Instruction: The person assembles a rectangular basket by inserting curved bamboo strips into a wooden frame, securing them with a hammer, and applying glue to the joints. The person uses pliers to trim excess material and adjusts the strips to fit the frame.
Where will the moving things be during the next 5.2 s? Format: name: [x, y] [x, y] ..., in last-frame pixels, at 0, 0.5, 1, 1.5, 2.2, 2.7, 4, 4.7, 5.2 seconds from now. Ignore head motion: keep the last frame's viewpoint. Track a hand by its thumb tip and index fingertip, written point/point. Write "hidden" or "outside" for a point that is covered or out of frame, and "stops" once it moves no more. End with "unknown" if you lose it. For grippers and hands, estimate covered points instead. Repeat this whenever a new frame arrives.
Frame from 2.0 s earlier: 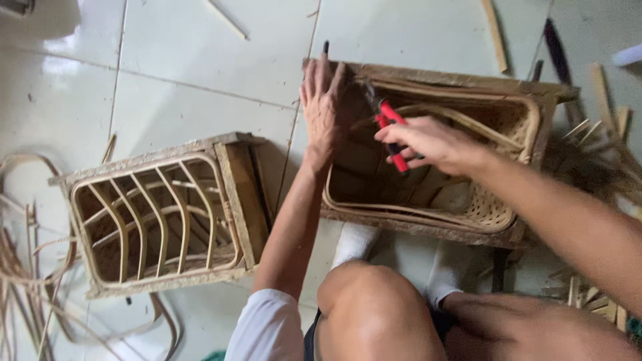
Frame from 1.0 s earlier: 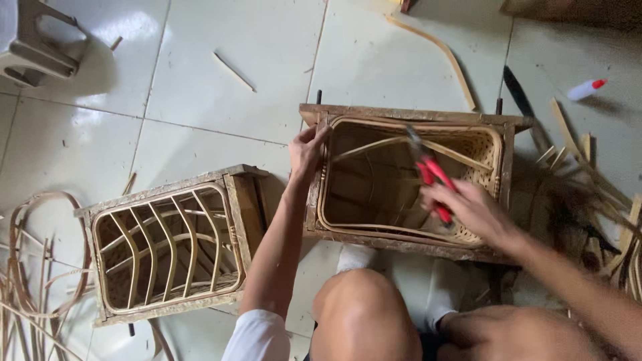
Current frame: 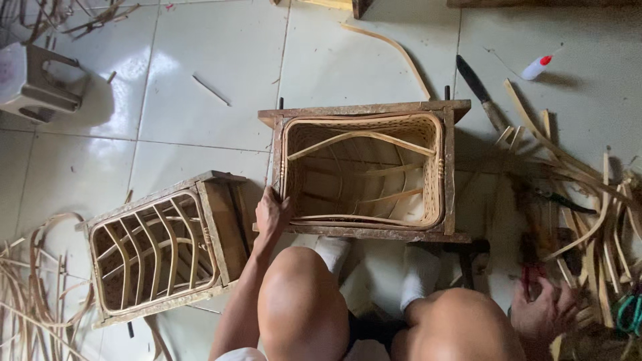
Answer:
hammer: [466, 263] [469, 258] [497, 244] [487, 226] [474, 273] [466, 274] stops
woven basket in wooden frame: [363, 172] [366, 164] [365, 155] [376, 160] [351, 161] [349, 166] [358, 163] [353, 155] [347, 154]
long curved bamboo strip: hidden hidden hidden hidden hidden hidden [378, 134] [360, 144] [350, 149]
left hand: [289, 197]/[275, 190] [358, 235]/[356, 194] [361, 228]/[360, 209] [367, 229]/[362, 209] [287, 183]/[273, 172] [288, 185]/[272, 169] [284, 176]/[267, 161] [277, 176]/[260, 161] [271, 177]/[267, 158]
right hand: [514, 284]/[535, 288] [487, 283]/[492, 279] [488, 271]/[489, 268] [489, 244]/[491, 250] [477, 293]/[485, 295] [515, 205]/[518, 201] [306, 112]/[297, 103] [288, 142]/[279, 138] [284, 162]/[277, 162]

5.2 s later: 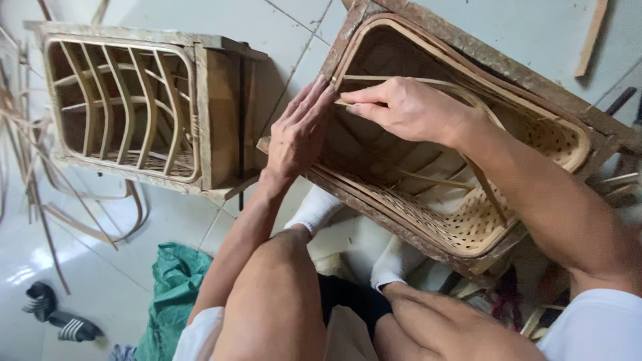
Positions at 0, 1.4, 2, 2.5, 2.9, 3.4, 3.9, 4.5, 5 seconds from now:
woven basket in wooden frame: [446, 145] [469, 149] [470, 149] [481, 152] [469, 150] [456, 140] [461, 151] [458, 148] [448, 143]
long curved bamboo strip: [446, 125] [463, 121] stops
short curved bamboo strip: hidden hidden outside [589, 259] [580, 230] [558, 222] [555, 226] [556, 224] [549, 215]
left hand: [324, 114]/[332, 88] [393, 221]/[412, 174] [400, 229]/[417, 196] [393, 219]/[407, 198] [414, 243]/[442, 205] [413, 235]/[420, 211] [416, 239]/[427, 218] [567, 136]/[574, 63] [555, 119]/[544, 64]
right hand: [354, 112]/[343, 99] outside outside outside outside [625, 165]/outside [597, 162]/[607, 145] [586, 165]/[607, 145] [584, 150]/[592, 141]

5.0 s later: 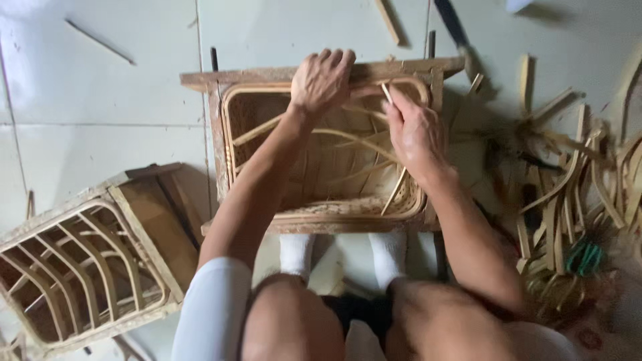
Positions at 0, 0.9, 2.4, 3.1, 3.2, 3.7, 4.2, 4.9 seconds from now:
hammer: [440, 255] [440, 255] [440, 255] [440, 255] [440, 255] [440, 255] [493, 245] [423, 60]
woven basket in wooden frame: [326, 150] [338, 144] [336, 142] [339, 145] [337, 143] [332, 146] [329, 150] [334, 148]
short curved bamboo strip: [408, 155] [418, 136] stops
short curved bamboo strip: hidden hidden [394, 149] [386, 153] [381, 151] [379, 142] stops
left hand: [373, 90]/[340, 62] [322, 85]/[307, 65] [347, 224]/[348, 210] [351, 87]/[330, 58] [348, 87]/[328, 60] [329, 89]/[297, 75] [329, 80]/[307, 61] [318, 80]/[311, 70]
right hand: [388, 103]/[392, 93] [510, 117]/[516, 114] [385, 94]/[385, 72] [365, 94]/[363, 80] [361, 99]/[358, 84] [483, 223]/[491, 215] [485, 243]/[487, 240] [435, 85]/[432, 93]

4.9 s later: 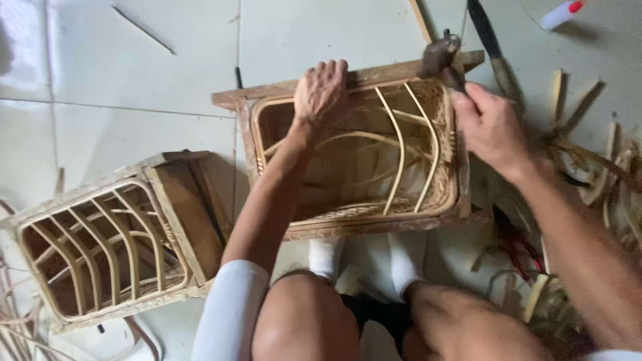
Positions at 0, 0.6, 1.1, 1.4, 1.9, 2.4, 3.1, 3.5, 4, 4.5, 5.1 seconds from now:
hammer: [449, 72] [336, 86] [247, 102] [368, 157] [219, 135] [341, 204] [492, 271] [474, 269] [471, 239] stops
woven basket in wooden frame: [353, 150] [361, 153] [354, 147] [354, 152] [351, 151] [371, 142] [354, 149] [366, 161] [374, 158] [370, 148] [365, 147]
short curved bamboo strip: hidden hidden hidden hidden hidden hidden hidden hidden hidden [547, 204] [386, 162]
left hand: [341, 84]/[335, 74] [341, 81]/[338, 58] [318, 88]/[321, 55] [256, 180]/[222, 159] [266, 190]/[242, 174] [244, 192]/[234, 174] [341, 238]/[334, 199] [352, 239]/[346, 216] [353, 239]/[352, 211] [354, 244]/[351, 220] [342, 241]/[347, 219]
right hand: [458, 96]/[454, 104] [372, 111]/[374, 118] [311, 127]/[305, 109] [413, 174]/[415, 171] [251, 139]/[253, 128] [391, 213]/[386, 194] [472, 279]/[479, 267] [447, 273]/[456, 263] [556, 179]/[562, 167] [488, 120]/[485, 101] [378, 109]/[382, 87]

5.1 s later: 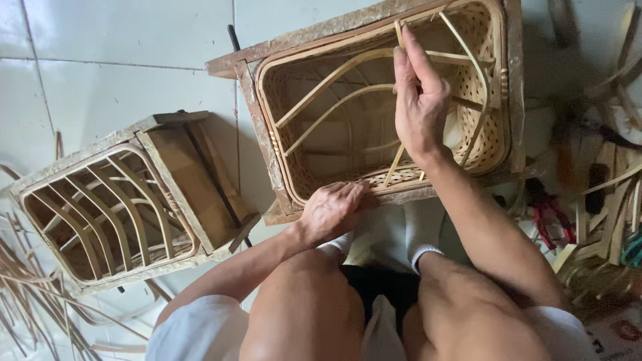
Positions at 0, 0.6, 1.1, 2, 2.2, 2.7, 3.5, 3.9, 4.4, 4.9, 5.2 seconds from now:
hammer: [499, 213] [499, 213] [499, 213] [499, 213] [499, 213] [499, 213] [499, 213] [499, 213] [468, 227] [472, 219] [346, 206]
woven basket in wooden frame: [381, 108] [392, 101] [386, 111] [377, 110] [383, 98] [383, 101] [402, 110] [377, 110] [375, 117] [372, 117] [371, 109]
short curved bamboo strip: [406, 125] [404, 124] [395, 135] [387, 124] stops
short curved bamboo strip: hidden hidden hidden hidden hidden [360, 132] [368, 137] [345, 124] stops
left hand: [353, 212]/[359, 189] [368, 56]/[381, 12] [361, 60]/[384, 31] [329, 219]/[328, 189] [339, 213]/[331, 186] [340, 215]/[334, 188] [319, 64]/[336, 46] [299, 107]/[300, 77] [323, 216]/[335, 197] [276, 186]/[264, 165] [250, 172]/[248, 154]
right hand: [399, 60]/[405, 32] [385, 62]/[387, 42] [381, 62]/[376, 41] outside [474, 39]/[476, 10] [344, 75]/[341, 54] [341, 82]/[334, 67] [384, 140]/[391, 111] [450, 323]/[452, 287] [482, 244]/[483, 227] [377, 219]/[363, 196]

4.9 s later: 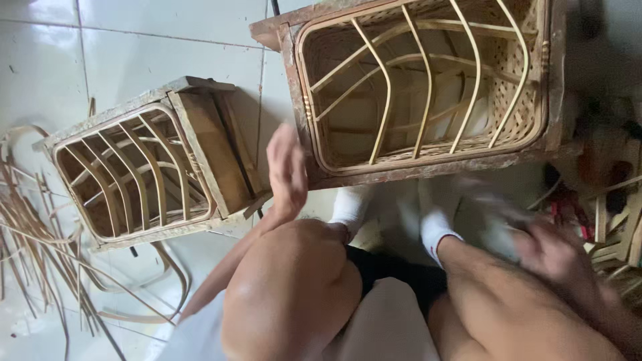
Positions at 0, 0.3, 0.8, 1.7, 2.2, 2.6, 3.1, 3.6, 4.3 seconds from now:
hammer: [502, 209] [379, 180] [349, 183] [358, 17] outside [317, 1] outside outside outside
woven basket in wooden frame: [421, 85] [418, 83] [427, 78] [425, 71] [428, 85] [429, 81] [430, 88] [415, 93] [404, 93]
left hand: [308, 153]/[300, 130] [281, 139]/[279, 122] [267, 137]/[284, 123] [323, 120]/[278, 92] [331, 126]/[288, 78] [331, 121]/[286, 76] outside/[345, 4] outside/[385, 2] outside
right hand: [509, 235]/[511, 218] [409, 196]/[396, 171] [377, 195]/[364, 170] [388, 54]/[395, 71] [393, 17]/[391, 31] [354, 25]/[363, 40] [450, 17]/[446, 36] [518, 17]/[506, 27] [602, 23]/[583, 35]

